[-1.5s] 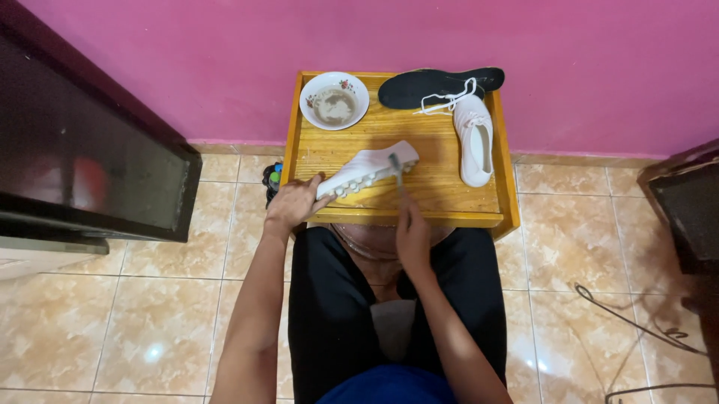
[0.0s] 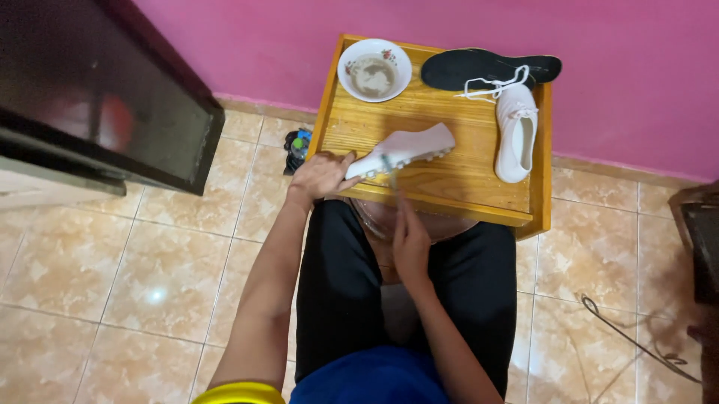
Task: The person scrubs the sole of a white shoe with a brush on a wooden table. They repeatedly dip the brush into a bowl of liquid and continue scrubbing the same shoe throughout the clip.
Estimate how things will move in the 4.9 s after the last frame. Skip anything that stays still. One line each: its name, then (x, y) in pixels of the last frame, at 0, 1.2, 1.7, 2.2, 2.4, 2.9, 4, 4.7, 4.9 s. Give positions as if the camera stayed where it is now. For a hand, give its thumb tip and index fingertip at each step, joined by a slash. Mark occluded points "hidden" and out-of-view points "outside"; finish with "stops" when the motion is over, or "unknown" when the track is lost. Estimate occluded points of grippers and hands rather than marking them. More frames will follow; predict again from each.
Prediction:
toothbrush: (394, 184) (365, 190) (374, 191) (417, 177) (378, 186) (436, 169) (453, 164) (445, 164) (419, 172)
right hand: (398, 214)/(399, 194) (372, 223)/(375, 197) (377, 221)/(379, 199) (418, 210)/(423, 186) (382, 220)/(384, 196) (441, 200)/(442, 177) (453, 191)/(456, 168) (445, 192)/(449, 170) (419, 205)/(425, 181)

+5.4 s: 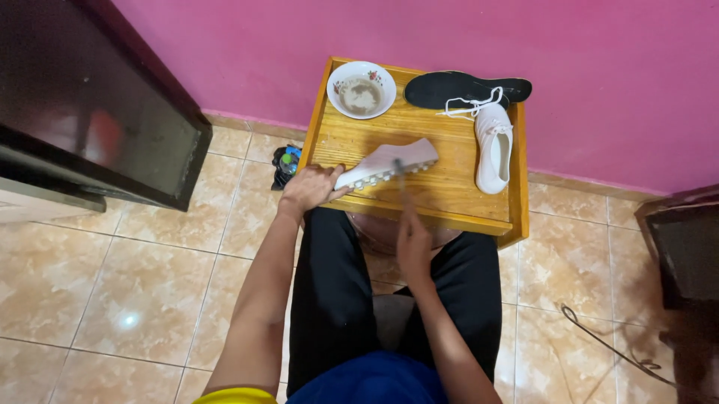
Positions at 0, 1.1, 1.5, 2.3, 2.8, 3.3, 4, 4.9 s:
toothbrush: (403, 187) (377, 189) (377, 192) (357, 199) (416, 181) (398, 185) (424, 182) (429, 178)
right hand: (409, 212)/(414, 194) (384, 225)/(388, 201) (381, 228)/(384, 203) (367, 228)/(369, 202) (415, 212)/(418, 191) (402, 216)/(403, 195) (428, 213)/(428, 191) (440, 200)/(442, 179)

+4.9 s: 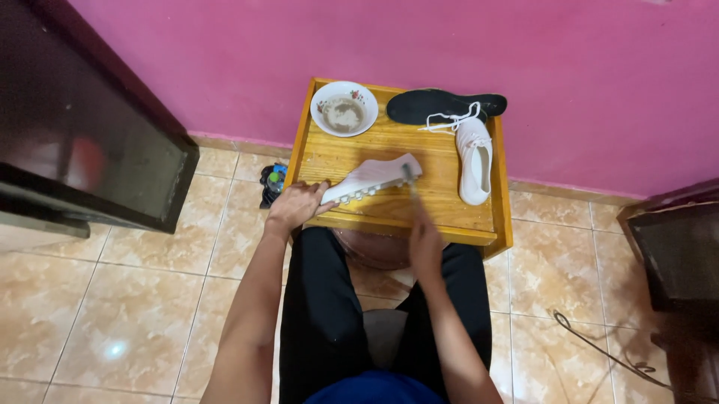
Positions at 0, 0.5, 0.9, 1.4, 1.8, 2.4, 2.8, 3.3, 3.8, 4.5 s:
toothbrush: (413, 192) (412, 197) (377, 203) (373, 205) (349, 213) (338, 218) (345, 213) (345, 213) (330, 220) (358, 206)
left hand: (334, 203)/(327, 183) (336, 204)/(325, 187) (336, 203)/(325, 187) (336, 204)/(324, 188) (335, 205)/(324, 187) (335, 207)/(327, 186) (335, 208)/(328, 189) (332, 204)/(318, 195) stops
right hand: (425, 214)/(426, 193) (411, 220)/(411, 201) (378, 234)/(380, 216) (371, 234)/(374, 215) (357, 246)/(357, 223) (349, 248)/(348, 223) (354, 247)/(354, 220) (352, 245)/(354, 217) (339, 250)/(338, 223) (363, 236)/(365, 213)

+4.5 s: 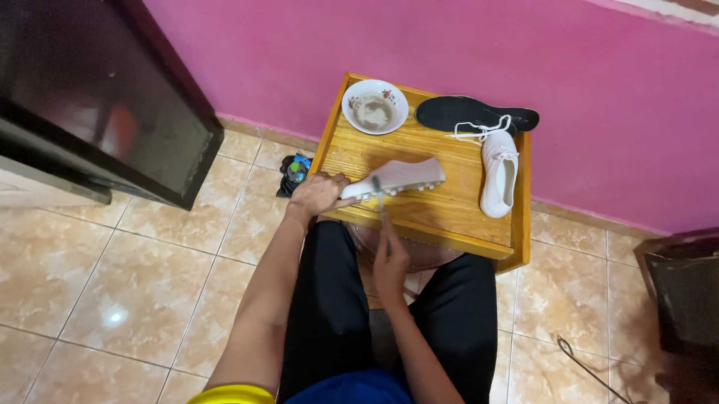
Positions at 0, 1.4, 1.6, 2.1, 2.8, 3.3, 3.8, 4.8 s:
toothbrush: (381, 204) (391, 206) (356, 215) (382, 208) (387, 208) (396, 207) (443, 199) (439, 200)
right hand: (382, 235)/(387, 212) (389, 238)/(396, 215) (361, 248)/(364, 221) (382, 242)/(388, 217) (387, 241)/(391, 216) (397, 236)/(399, 213) (446, 224)/(452, 205) (440, 227)/(444, 204)

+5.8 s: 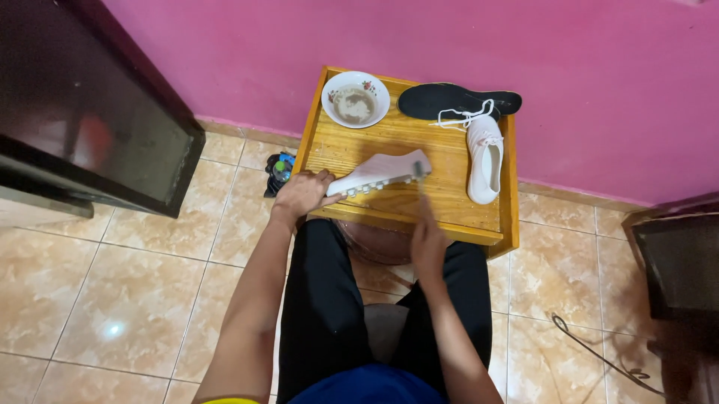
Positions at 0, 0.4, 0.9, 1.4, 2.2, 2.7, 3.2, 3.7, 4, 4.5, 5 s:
toothbrush: (422, 191) (409, 193) (419, 190) (429, 186) (426, 189) (424, 188) (431, 189) (415, 189) (396, 180) (380, 116) (376, 112)
right hand: (422, 220)/(425, 192) (412, 220)/(410, 198) (420, 217)/(424, 194) (427, 210)/(427, 194) (425, 216)/(431, 196) (426, 213)/(427, 197) (429, 211)/(436, 194) (415, 218)/(421, 197) (405, 203)/(403, 189) (394, 120)/(399, 122) (387, 114)/(391, 121)

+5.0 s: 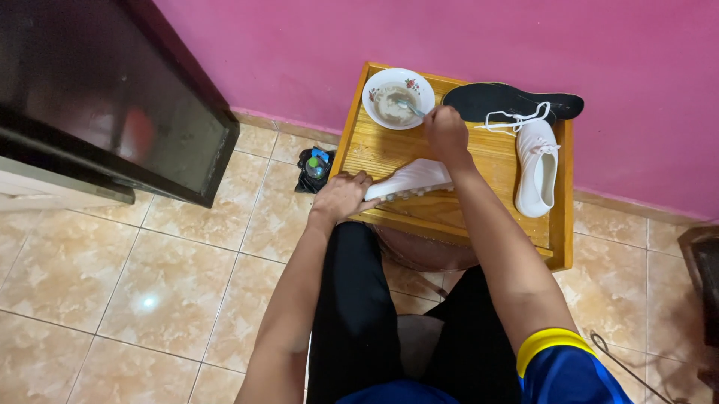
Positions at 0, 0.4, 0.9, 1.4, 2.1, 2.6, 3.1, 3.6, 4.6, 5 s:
toothbrush: (418, 112) (411, 114) (415, 113) (446, 117) (468, 198) (472, 195) (472, 197) (474, 196) (471, 192) (464, 195)
right hand: (430, 115)/(433, 123) (424, 121)/(426, 126) (429, 114)/(427, 126) (458, 139)/(462, 135) (471, 223)/(475, 210) (472, 221)/(477, 207) (473, 224)/(478, 208) (477, 218)/(481, 207) (476, 219)/(476, 208) (470, 221)/(469, 212)

